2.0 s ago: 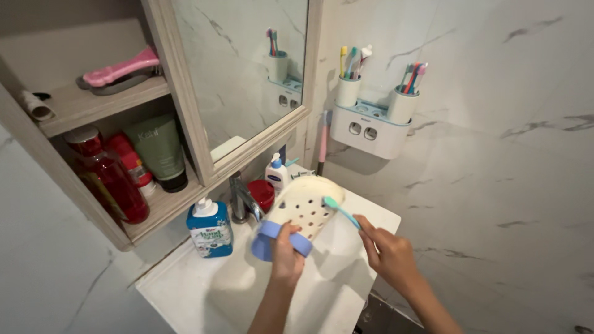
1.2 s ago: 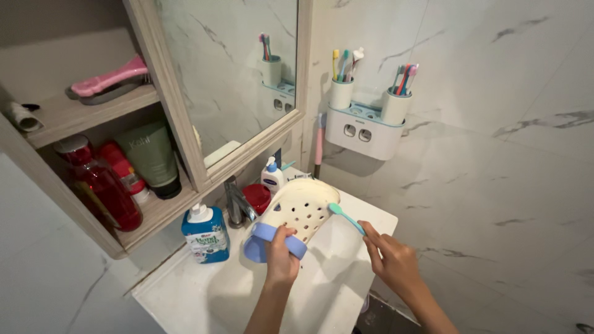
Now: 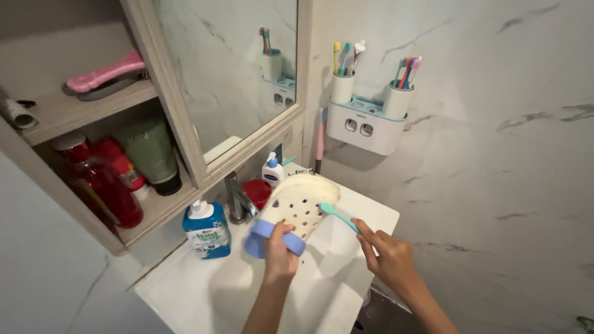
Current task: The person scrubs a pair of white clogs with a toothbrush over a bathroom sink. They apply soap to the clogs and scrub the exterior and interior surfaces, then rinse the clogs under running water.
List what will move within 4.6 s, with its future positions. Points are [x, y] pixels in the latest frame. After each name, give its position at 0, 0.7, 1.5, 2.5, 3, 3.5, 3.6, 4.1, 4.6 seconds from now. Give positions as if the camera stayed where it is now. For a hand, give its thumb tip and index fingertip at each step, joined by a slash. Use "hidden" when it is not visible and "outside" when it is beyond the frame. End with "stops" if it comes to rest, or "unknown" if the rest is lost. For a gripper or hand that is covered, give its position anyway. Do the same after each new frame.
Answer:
white clog with blue strap: [293, 213] [292, 214] [294, 219] [302, 227] [281, 221] [289, 229] [286, 227] [289, 228] [289, 223]
teal toothbrush: [345, 221] [349, 217] [347, 217] [335, 224] [364, 228] [315, 229] [343, 205] [354, 207] [357, 210]
left hand: [292, 226]/[292, 216] [289, 227]/[287, 215] [290, 230]/[287, 219] [300, 242]/[297, 231] [292, 241]/[291, 228] [311, 238]/[305, 226] [313, 239]/[308, 228] [314, 237]/[308, 224] [310, 235]/[310, 235]
right hand: [358, 235]/[353, 217] [362, 234]/[357, 215] [358, 234]/[355, 216] [369, 244]/[354, 224] [381, 243]/[373, 228] [347, 244]/[341, 222] [346, 244]/[343, 221] [357, 244]/[356, 225] [354, 244]/[355, 226]

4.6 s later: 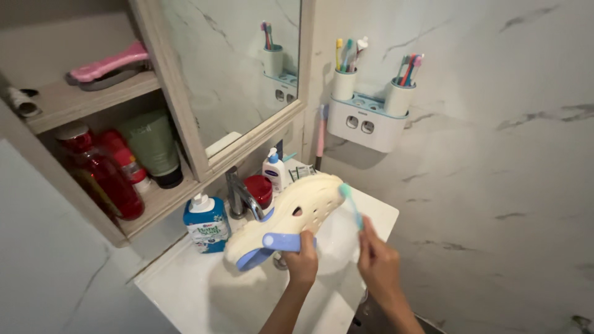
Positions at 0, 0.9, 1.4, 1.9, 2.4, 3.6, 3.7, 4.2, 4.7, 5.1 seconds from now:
white clog with blue strap: [287, 220] [289, 232] [291, 232] [309, 230] [312, 238] [297, 237] [294, 232] [299, 231] stops
teal toothbrush: [355, 208] [349, 244] [364, 236] [333, 252] [337, 252] [318, 251] [320, 247] [333, 217] [329, 246] [326, 235]
left hand: [307, 232]/[308, 233] [284, 252]/[283, 252] [285, 250]/[283, 241] [284, 234]/[299, 226] [288, 231]/[306, 225] [278, 237]/[290, 227] [275, 237]/[288, 226] [275, 232]/[290, 221] [252, 228]/[286, 214] [277, 231]/[297, 220]
right hand: [351, 242]/[353, 223] [363, 262]/[361, 243] [370, 257]/[370, 239] [348, 254]/[347, 245] [361, 244]/[351, 230] [324, 265]/[325, 238] [328, 264]/[327, 239] [339, 244]/[342, 225] [337, 255]/[341, 236] [333, 248]/[336, 228]

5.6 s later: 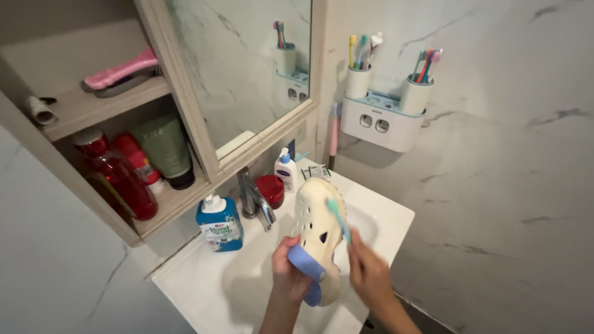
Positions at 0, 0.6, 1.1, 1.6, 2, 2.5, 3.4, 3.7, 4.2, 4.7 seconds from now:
white clog with blue strap: [317, 239] [318, 248] [317, 244] [314, 235] [314, 235] [312, 237] [313, 253] [313, 251] [310, 241] [309, 243]
teal toothbrush: [342, 223] [336, 263] [345, 240] [348, 225] [333, 246] [340, 238] [346, 244] [361, 223] [347, 240] [345, 253]
left hand: [296, 239]/[317, 229] [292, 240]/[315, 230] [288, 236]/[310, 227] [288, 227]/[308, 218] [289, 224]/[308, 215] [285, 227]/[306, 216] [284, 242]/[307, 235] [286, 239]/[307, 232] [280, 232]/[304, 226] [280, 230]/[303, 224]
right hand: [348, 255]/[349, 238] [361, 260]/[356, 248] [368, 247]/[358, 231] [363, 240]/[354, 228] [359, 242]/[353, 233] [357, 248]/[348, 235] [370, 247]/[360, 232] [376, 242]/[365, 230] [376, 236]/[366, 225] [374, 241]/[362, 231]

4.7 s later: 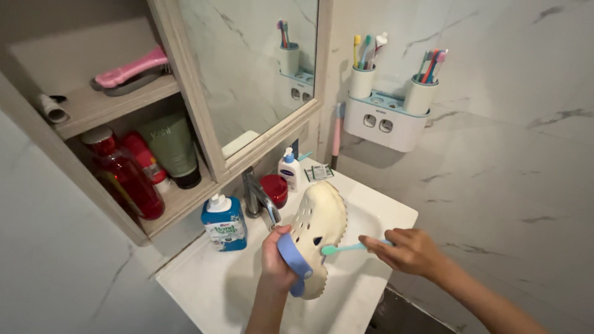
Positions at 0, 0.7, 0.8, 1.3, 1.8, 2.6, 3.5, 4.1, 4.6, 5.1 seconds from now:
white clog with blue strap: [315, 238] [314, 241] [314, 237] [311, 243] [312, 241] [311, 238] [310, 228] [310, 230] [315, 226] [315, 218]
teal toothbrush: [352, 248] [347, 242] [354, 221] [347, 247] [339, 262] [351, 206] [355, 233] [340, 230] [353, 215] [338, 228]
left hand: [286, 226]/[308, 219] [286, 226]/[308, 220] [286, 227]/[308, 221] [285, 227]/[307, 221] [285, 226]/[307, 220] [283, 224]/[304, 217] [295, 237]/[307, 224] [309, 250]/[312, 229] [300, 225]/[314, 214] [291, 216]/[311, 204]
right hand: [380, 236]/[368, 226] [369, 240]/[358, 231] [372, 234]/[363, 222] [374, 237]/[363, 226] [366, 249]/[354, 238] [370, 229]/[363, 217] [362, 255]/[361, 229] [357, 253]/[347, 232] [361, 245]/[354, 223] [347, 257]/[342, 236]

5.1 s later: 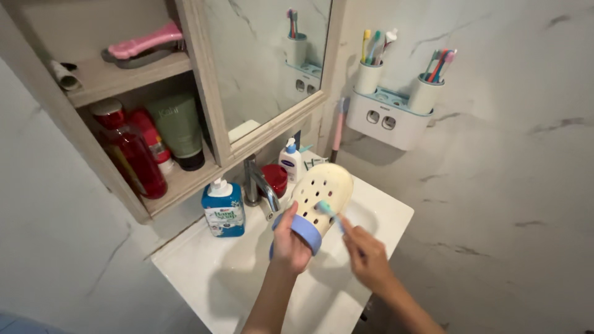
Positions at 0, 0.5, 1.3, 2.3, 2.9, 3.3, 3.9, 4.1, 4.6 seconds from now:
white clog with blue strap: [316, 208] [310, 212] [315, 209] [313, 214] [308, 212] [311, 214] [300, 208] [299, 205] [306, 206]
teal toothbrush: [337, 219] [332, 259] [337, 232] [345, 201] [327, 241] [331, 223] [328, 231] [333, 250] [342, 260]
left hand: [292, 204]/[311, 194] [276, 194]/[308, 185] [285, 196]/[312, 186] [290, 215]/[308, 203] [282, 216]/[297, 202] [287, 218]/[305, 208] [276, 210]/[291, 198] [276, 210]/[291, 195] [282, 206]/[297, 191]
right hand: [344, 248]/[340, 226] [341, 262]/[334, 242] [357, 238]/[351, 220] [347, 236]/[350, 213] [329, 254]/[332, 230] [339, 247]/[338, 223] [337, 254]/[336, 231] [338, 272]/[340, 251] [344, 272]/[345, 250]

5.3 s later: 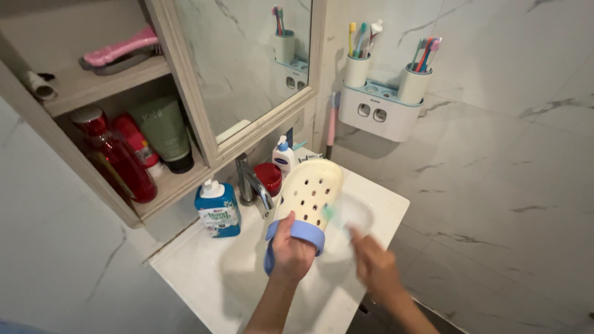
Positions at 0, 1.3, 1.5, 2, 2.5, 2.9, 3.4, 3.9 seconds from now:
white clog with blue strap: [304, 208] [296, 220] [294, 222] [299, 224] [323, 220] [328, 224] [324, 210] [317, 239]
teal toothbrush: [343, 225] [347, 202] [358, 195] [340, 214] [369, 199] [352, 171] [358, 161] [312, 176]
left hand: [289, 215]/[311, 204] [325, 234]/[327, 230] [317, 231]/[320, 227] [319, 240]/[320, 242] [321, 251]/[331, 244] [304, 262]/[303, 260] [278, 239]/[255, 211] [309, 245]/[305, 226]
right hand: [354, 240]/[352, 222] [351, 234]/[349, 218] [357, 228]/[356, 212] [355, 233]/[352, 225] [381, 225]/[373, 199] [376, 216]/[355, 178] [381, 182]/[360, 171] [332, 180]/[320, 186]

